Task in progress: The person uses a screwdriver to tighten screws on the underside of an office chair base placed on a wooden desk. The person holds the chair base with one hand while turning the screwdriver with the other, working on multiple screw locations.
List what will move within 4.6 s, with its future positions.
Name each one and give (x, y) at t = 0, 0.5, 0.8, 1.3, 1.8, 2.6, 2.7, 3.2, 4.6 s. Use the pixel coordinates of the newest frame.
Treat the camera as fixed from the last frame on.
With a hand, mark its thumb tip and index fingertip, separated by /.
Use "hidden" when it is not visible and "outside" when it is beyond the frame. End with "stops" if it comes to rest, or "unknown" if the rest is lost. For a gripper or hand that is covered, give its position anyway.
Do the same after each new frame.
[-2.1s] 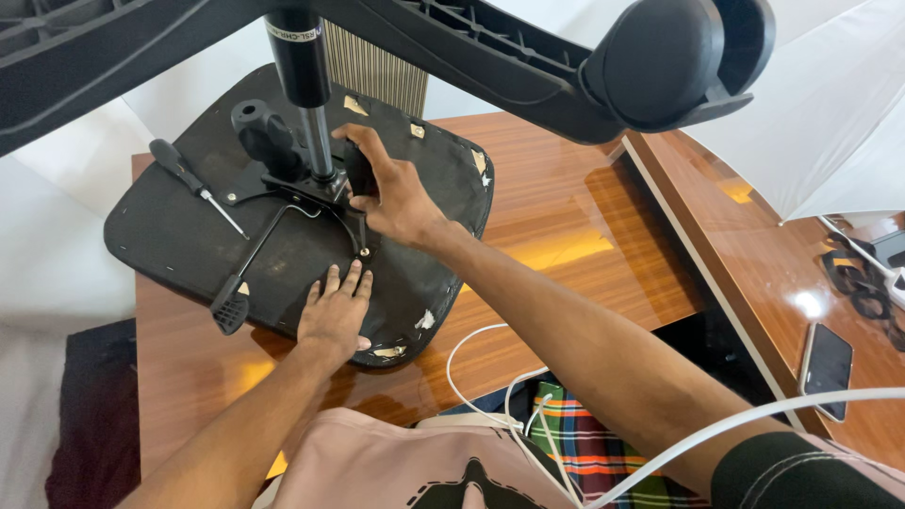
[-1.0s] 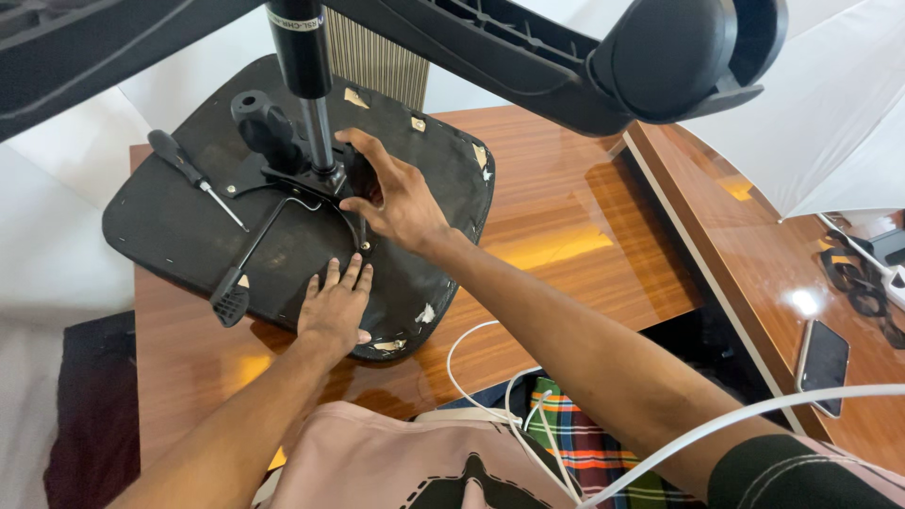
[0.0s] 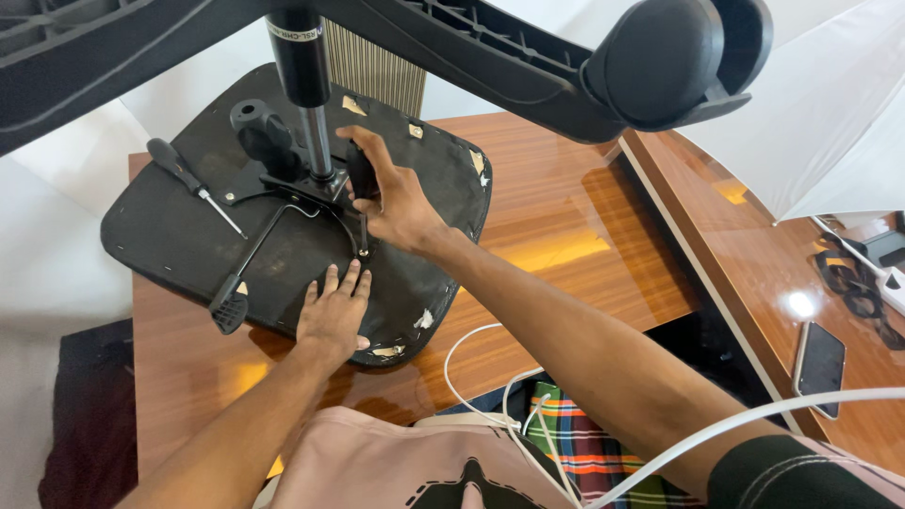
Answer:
right hand: (354, 208)/(345, 128) (345, 217)/(338, 136) (358, 209)/(349, 132) (368, 207)/(360, 139) (342, 215)/(338, 133) (350, 211)/(352, 131) (358, 211)/(347, 129) (366, 205)/(349, 138) (358, 207)/(351, 126)

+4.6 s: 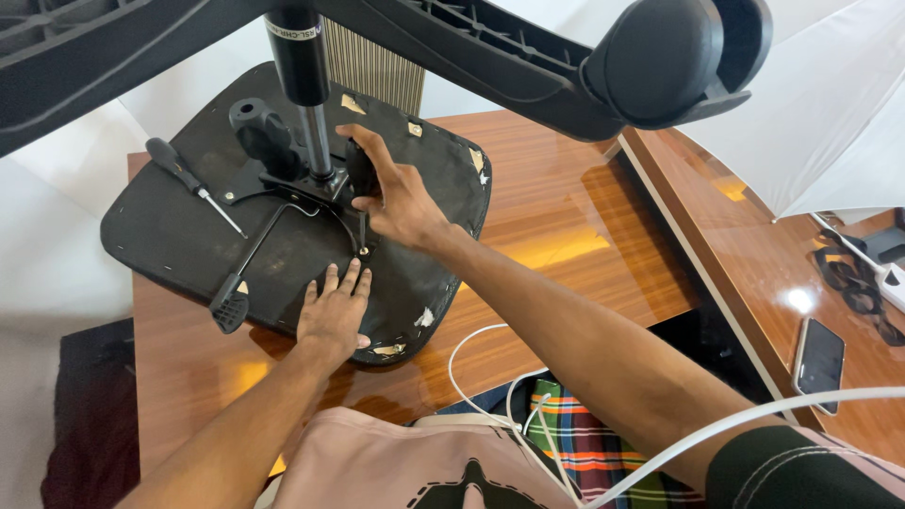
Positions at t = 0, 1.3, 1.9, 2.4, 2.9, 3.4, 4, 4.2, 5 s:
black-handled screwdriver: (362, 189) (359, 189) (357, 193) (357, 195) (355, 197) (348, 208) (371, 199) (365, 199) (356, 195)
right hand: (356, 205)/(348, 124) (346, 209)/(344, 131) (346, 214)/(339, 136) (350, 215)/(342, 140) (354, 216)/(331, 149) (342, 221)/(332, 159) (359, 216)/(358, 152) (356, 215)/(353, 151) (347, 211)/(344, 139)

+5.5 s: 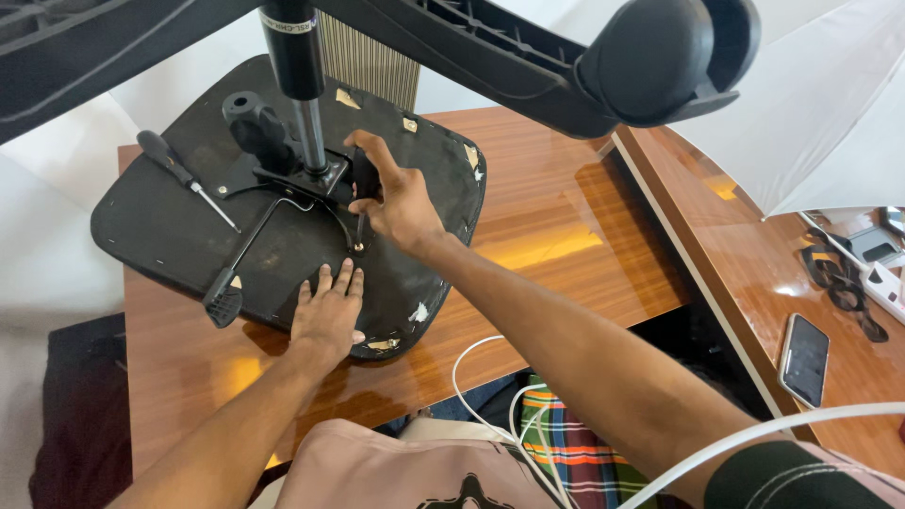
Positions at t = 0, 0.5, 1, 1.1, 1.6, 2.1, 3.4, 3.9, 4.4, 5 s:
black office chair: (296, 189) (296, 195) (295, 185) (298, 190) (294, 196) (305, 191) (272, 189) (291, 184) (309, 191) (311, 194)
black-handled screwdriver: (365, 191) (359, 193) (484, 230) (486, 229) (530, 147) (384, 158) (489, 214) (461, 188) (480, 269) (492, 316)
left hand: (359, 340)/(357, 270) (359, 342)/(357, 272) (377, 361)/(359, 309) (377, 364)/(368, 310) (375, 350)/(338, 354) (393, 337)/(379, 347) (253, 356)/(253, 369) (253, 359)/(246, 345) (172, 326)/(163, 314) (195, 245)/(239, 226)
right hand: (353, 207)/(352, 139) (353, 209)/(356, 142) (461, 199)/(463, 203) (458, 180)/(461, 188) outside/(450, 34) (306, 33)/(300, 75) (453, 188)/(468, 197) (447, 202)/(465, 203) (445, 273)/(483, 265) (449, 309)/(478, 316)

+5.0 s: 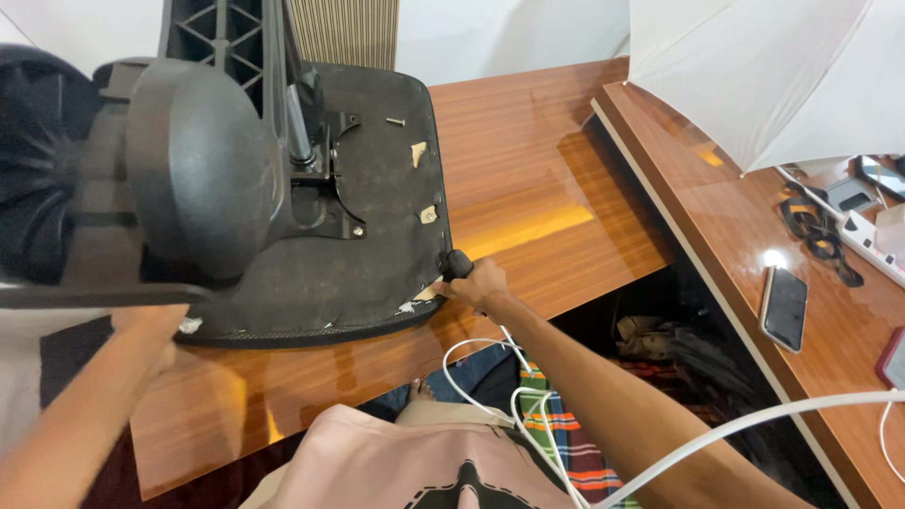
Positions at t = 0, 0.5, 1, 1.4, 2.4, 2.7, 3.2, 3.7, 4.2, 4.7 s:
black office chair: (283, 177) (290, 179) (302, 169) (287, 174) (286, 175) (285, 174) (281, 178) (279, 171) stops
black-handled screwdriver: (477, 290) (500, 294) (498, 227) (485, 238) (482, 253) (465, 234) (441, 243) (443, 238) stops
left hand: (162, 233)/(209, 212) (215, 123)/(292, 96) (419, 40)/(465, 87) (429, 212)/(422, 192) (401, 349)/(421, 282) (397, 345)/(420, 281) (395, 333)/(424, 284) (386, 324)/(423, 279) stops
right hand: (434, 286)/(463, 291) (465, 276)/(468, 284) (495, 212)/(503, 203) (476, 224)/(501, 217) (486, 263)/(487, 236) (450, 230)/(470, 225) (454, 222)/(462, 219) (453, 229)/(454, 225) (436, 228)/(458, 224) (454, 245)/(457, 232)

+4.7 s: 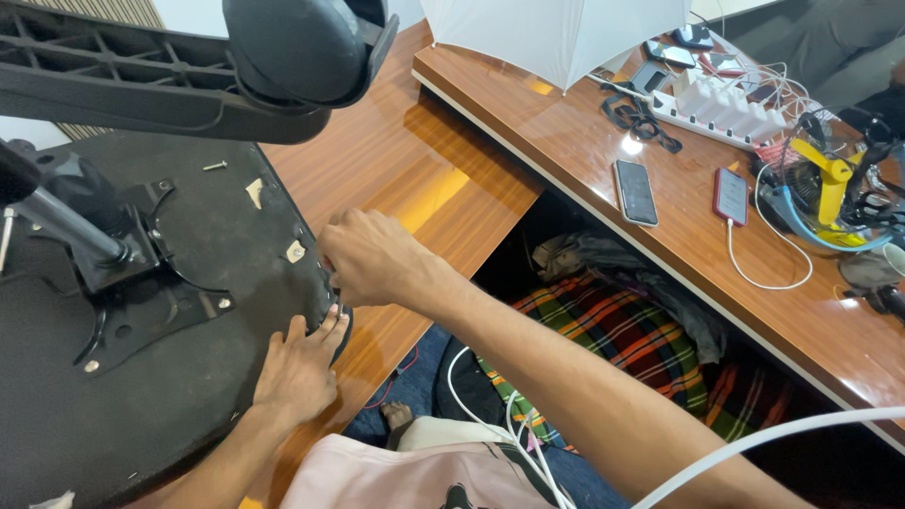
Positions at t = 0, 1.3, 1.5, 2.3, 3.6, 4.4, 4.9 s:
left hand: (320, 375)/(337, 313) (327, 386)/(339, 319) (330, 388)/(340, 319) (333, 389)/(342, 319) (340, 388)/(344, 318) (338, 389)/(344, 319) (325, 381)/(344, 318)
right hand: (346, 278)/(343, 265) (338, 276)/(349, 253) (348, 273)/(346, 252) (328, 292)/(353, 266) (327, 274)/(362, 266) (337, 301)/(335, 274) (327, 290)/(337, 262)

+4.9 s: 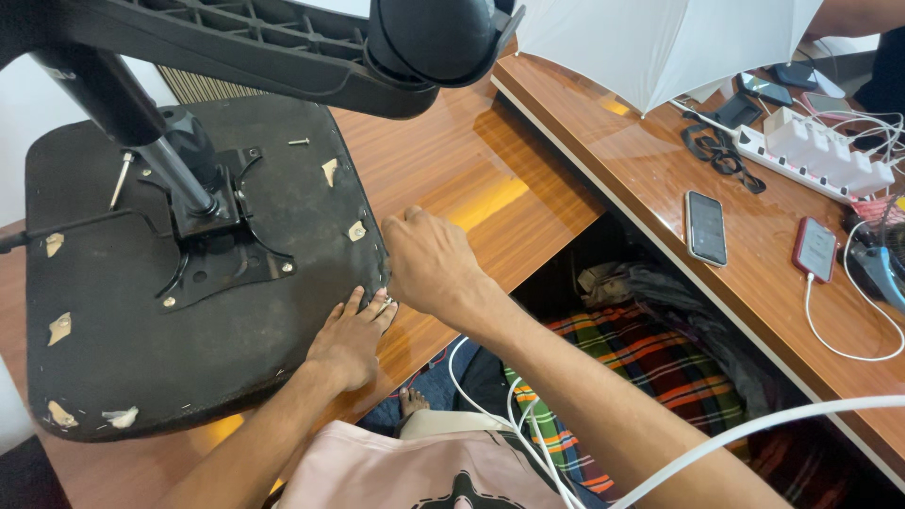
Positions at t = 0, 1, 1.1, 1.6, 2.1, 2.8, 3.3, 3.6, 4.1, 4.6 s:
left hand: (364, 356)/(391, 300) (368, 362)/(391, 298) (369, 364)/(391, 298) (375, 368)/(387, 304) (369, 368)/(388, 304) (366, 362)/(386, 299) (363, 362)/(385, 299) (360, 359)/(386, 299) (368, 351)/(380, 322) (363, 347)/(377, 326)
right hand: (386, 269)/(399, 243) (374, 247)/(411, 244) (382, 252)/(397, 238) (384, 235)/(421, 234) (374, 249)/(412, 234) (407, 243)/(419, 237) (411, 247)/(432, 245) (401, 261)/(391, 237) (376, 290)/(372, 261) (352, 269)/(376, 254)

